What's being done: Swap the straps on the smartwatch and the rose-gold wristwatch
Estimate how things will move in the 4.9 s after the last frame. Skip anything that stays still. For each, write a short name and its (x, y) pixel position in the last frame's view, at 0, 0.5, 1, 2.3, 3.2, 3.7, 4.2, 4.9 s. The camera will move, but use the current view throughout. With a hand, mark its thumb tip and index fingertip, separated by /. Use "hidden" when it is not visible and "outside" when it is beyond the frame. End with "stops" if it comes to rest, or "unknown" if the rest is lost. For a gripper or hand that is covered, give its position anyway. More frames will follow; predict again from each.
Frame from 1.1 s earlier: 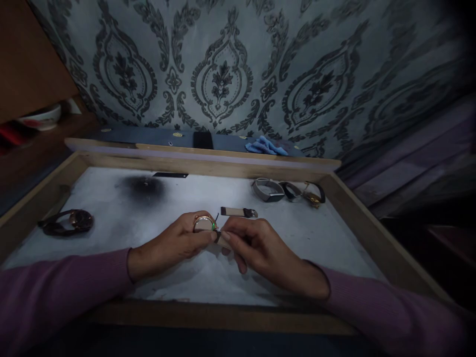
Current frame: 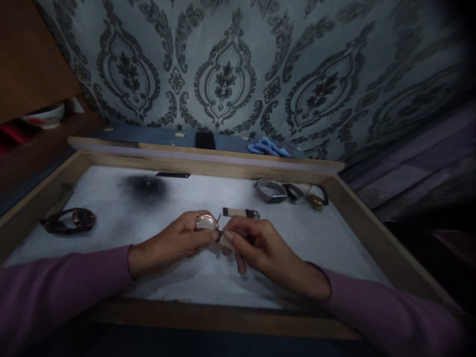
small thin metal tool: hidden hidden hidden (220, 231) (221, 230) (221, 229) (226, 221) (225, 219)
right hand: (222, 234)/(225, 248) (220, 237)/(225, 252) (224, 236)/(229, 255) (221, 234)/(223, 246) (224, 234)/(223, 248) (222, 233)/(221, 245) (227, 219)/(224, 230) (232, 222)/(221, 218)

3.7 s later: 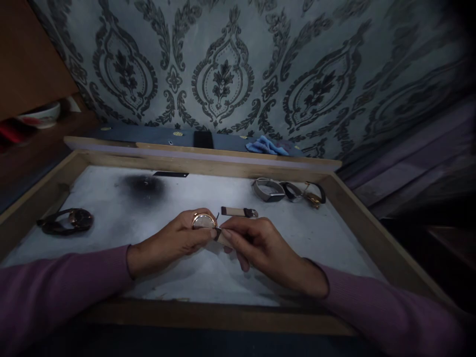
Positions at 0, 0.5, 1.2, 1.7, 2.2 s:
small thin metal tool: (219, 228) (224, 220) (223, 218) (220, 226) (218, 226)
right hand: (220, 232)/(219, 244) (225, 218)/(222, 228) (230, 220)/(219, 217) (227, 222)/(225, 234) (222, 229)/(222, 237)

